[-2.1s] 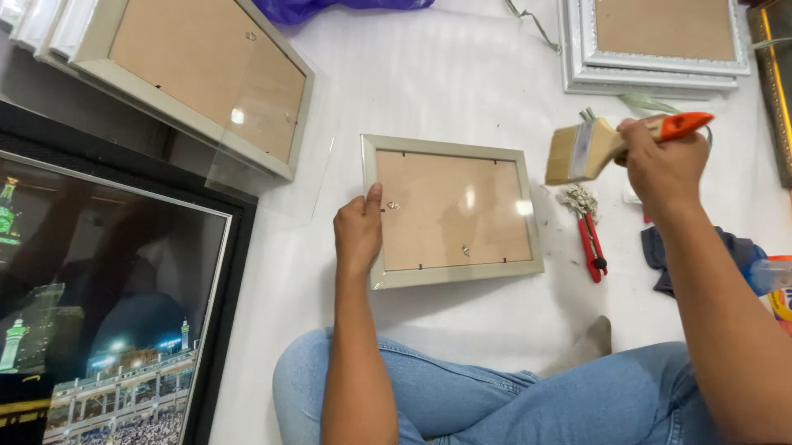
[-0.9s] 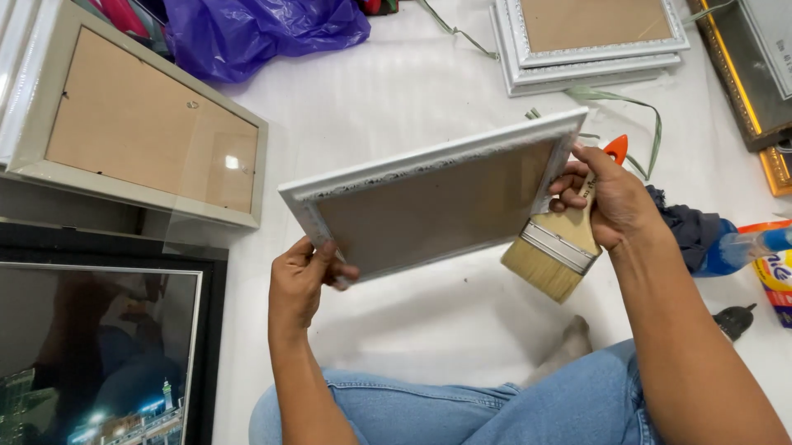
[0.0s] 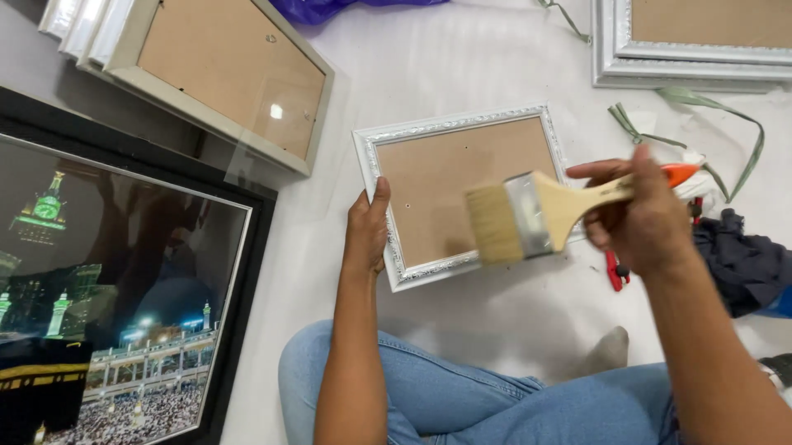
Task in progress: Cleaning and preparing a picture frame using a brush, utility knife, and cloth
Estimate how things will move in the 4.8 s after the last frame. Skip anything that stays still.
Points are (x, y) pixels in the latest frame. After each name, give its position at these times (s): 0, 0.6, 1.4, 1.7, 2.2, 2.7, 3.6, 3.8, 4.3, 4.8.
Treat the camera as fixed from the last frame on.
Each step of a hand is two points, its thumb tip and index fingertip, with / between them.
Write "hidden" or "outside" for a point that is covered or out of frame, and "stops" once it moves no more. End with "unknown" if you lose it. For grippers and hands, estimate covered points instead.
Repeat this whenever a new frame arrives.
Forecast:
white picture frame with brown backing: (467, 195) (439, 183) (471, 198) (477, 207) (498, 213) (502, 223) (451, 175) (425, 167) (495, 221) (467, 216)
wide paintbrush with orange tip: (569, 206) (611, 199) (621, 161) (592, 155) (629, 162) (546, 154) (615, 166) (615, 178) (493, 210) (736, 248)
left hand: (381, 181)/(398, 189) (344, 175)/(365, 181) (361, 176)/(388, 183) (379, 174)/(405, 184) (377, 179)/(409, 189) (405, 182)/(434, 199) (343, 171)/(374, 178) (322, 177)/(359, 180) (398, 183)/(428, 199) (354, 188)/(382, 201)
right hand: (647, 141)/(574, 174) (623, 194)/(619, 187) (637, 152)/(627, 153) (619, 161)/(608, 159) (648, 153)/(634, 155) (565, 154)/(548, 145) (641, 161)/(626, 169) (634, 165)/(633, 173) (516, 202)/(506, 190) (721, 210)/(718, 220)

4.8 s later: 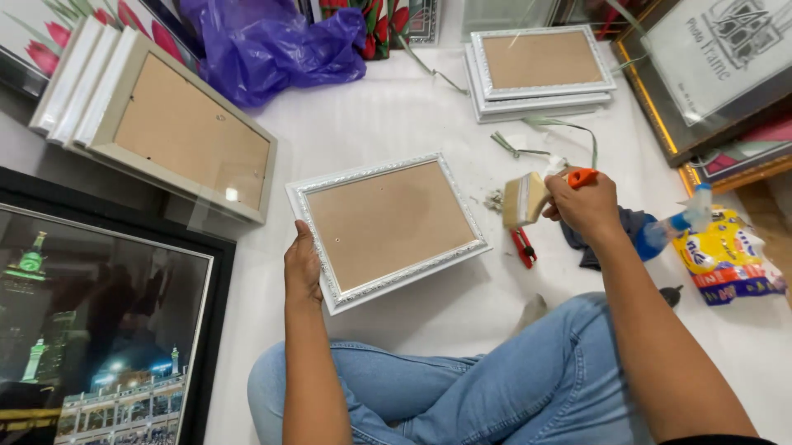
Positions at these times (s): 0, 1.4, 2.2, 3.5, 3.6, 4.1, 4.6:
white picture frame with brown backing: (389, 229) (383, 193) (428, 193) (397, 221) (398, 229) (400, 237) (400, 237)
wide paintbrush with orange tip: (541, 194) hidden (625, 289) stops
red utility knife: (523, 246) (526, 234) (526, 197) (503, 236) (502, 241) (487, 212) (441, 214)
left hand: (293, 223)/(319, 231) (312, 207)/(323, 217) (383, 251)/(372, 247) (316, 281)/(310, 235) (322, 282)/(319, 257) (334, 282)/(313, 274) (348, 285)/(308, 245)
right hand: (550, 182)/(554, 189) (525, 242)/(539, 240) (532, 153)/(494, 189) (481, 236)/(491, 238) (482, 247)/(488, 247) (491, 232)/(477, 203) (452, 215)/(457, 224)

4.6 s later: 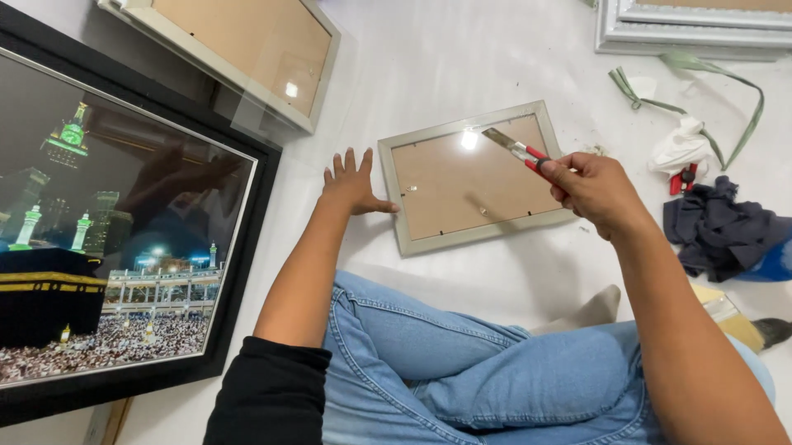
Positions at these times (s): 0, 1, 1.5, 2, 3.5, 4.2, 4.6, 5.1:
red utility knife: (530, 156) (416, 172) (413, 173) (411, 166) (587, 145) (585, 131) (598, 124) (558, 138)
left hand: (398, 207)/(367, 152) (399, 161)/(379, 150) (397, 159)/(379, 148) (398, 160)/(379, 148) (421, 174)/(393, 130) (497, 222)/(511, 187) (485, 222)/(505, 184) (520, 235)/(507, 188)
right hand: (545, 161)/(547, 173) (425, 200)/(423, 170) (423, 199)/(420, 172) (419, 186)/(415, 163) (609, 167)/(603, 141) (596, 151)/(592, 140) (609, 145)/(597, 136) (566, 161)/(565, 137)

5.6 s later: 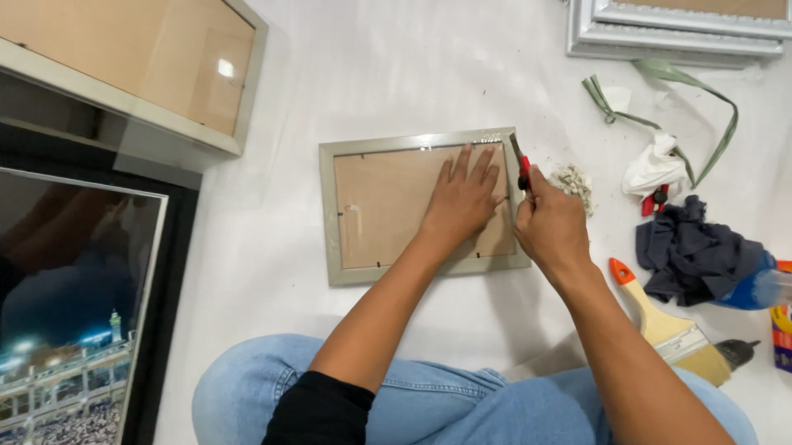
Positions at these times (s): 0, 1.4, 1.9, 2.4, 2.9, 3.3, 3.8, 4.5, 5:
red utility knife: (523, 169) (514, 170) (513, 174) (520, 195) (522, 214) (529, 249) (582, 191) (658, 171) (682, 156)
left hand: (499, 200)/(493, 165) (498, 197)/(493, 160) (496, 197)/(492, 160) (494, 196)/(492, 159) (494, 195)/(504, 165) (498, 193)/(504, 161) (468, 137)/(459, 94) (399, 150)/(370, 146) (357, 202)/(347, 214)
right hand: (531, 198)/(529, 167) (523, 202)/(518, 175) (523, 206)/(519, 180) (533, 224)/(524, 201) (539, 244)/(527, 223) (553, 278)/(538, 263) (599, 221)/(594, 191) (664, 195)/(661, 157) (682, 188)/(700, 144)

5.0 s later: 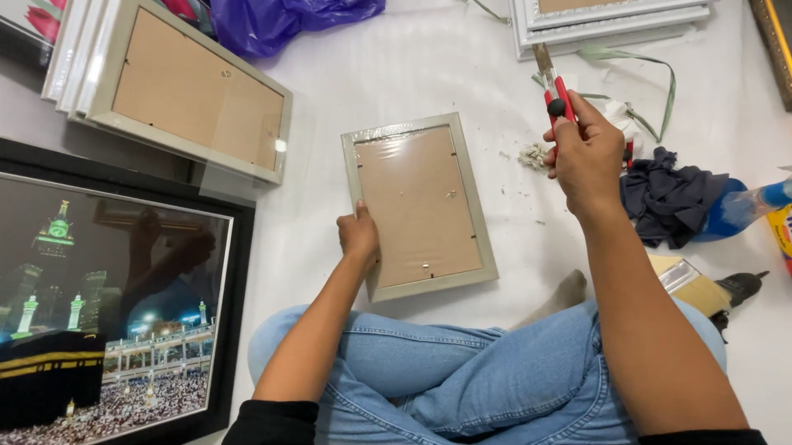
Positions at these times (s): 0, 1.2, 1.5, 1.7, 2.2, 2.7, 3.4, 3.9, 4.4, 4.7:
red utility knife: (557, 103) (445, 144) (443, 145) (443, 146) (442, 145) (438, 143) (435, 141) (439, 146) stops
clear plastic film: (418, 203) (399, 197) stops
left hand: (360, 204)/(358, 219) (452, 233)/(435, 198) (450, 230)/(434, 197) (450, 205)/(430, 181) (446, 177)/(435, 151) (447, 177)/(435, 150) (446, 177)/(433, 152) (446, 169)/(434, 144) stops
right hand: (562, 123)/(569, 92) (460, 168)/(452, 150) (458, 167)/(453, 155) (459, 166)/(452, 155) (458, 166)/(450, 152) (455, 162)/(447, 152) (452, 160)/(443, 146) (455, 166)/(446, 152) stops

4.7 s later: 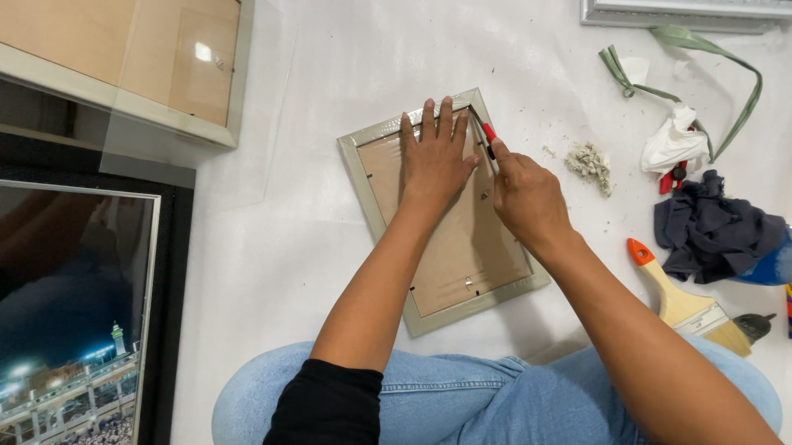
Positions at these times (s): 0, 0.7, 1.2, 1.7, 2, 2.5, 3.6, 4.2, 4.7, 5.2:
red utility knife: (488, 133) (497, 153) (512, 183) (540, 241) (542, 244) (541, 260) (593, 265) (578, 213) (578, 204) (492, 139)
clear plastic film: (445, 215) (445, 215) (445, 215) (445, 215) (449, 216) (439, 204) (430, 183) (404, 183) (340, 232) (339, 252)
left hand: (477, 157)/(461, 115) (479, 155)/(460, 114) (476, 154)/(458, 109) (474, 152)/(455, 111) (487, 154)/(470, 99) (520, 290)/(515, 228) (506, 265)/(490, 224) (405, 250)/(397, 245) (413, 329)/(371, 287) (485, 299)/(488, 292)
right hand: (504, 168)/(495, 142) (517, 186)/(504, 160) (533, 210)/(521, 191) (571, 262)/(549, 252) (572, 263)/(554, 256) (562, 293)/(548, 273) (611, 289)/(602, 245) (598, 243)/(591, 222) (580, 242)/(579, 226) (494, 159)/(505, 171)

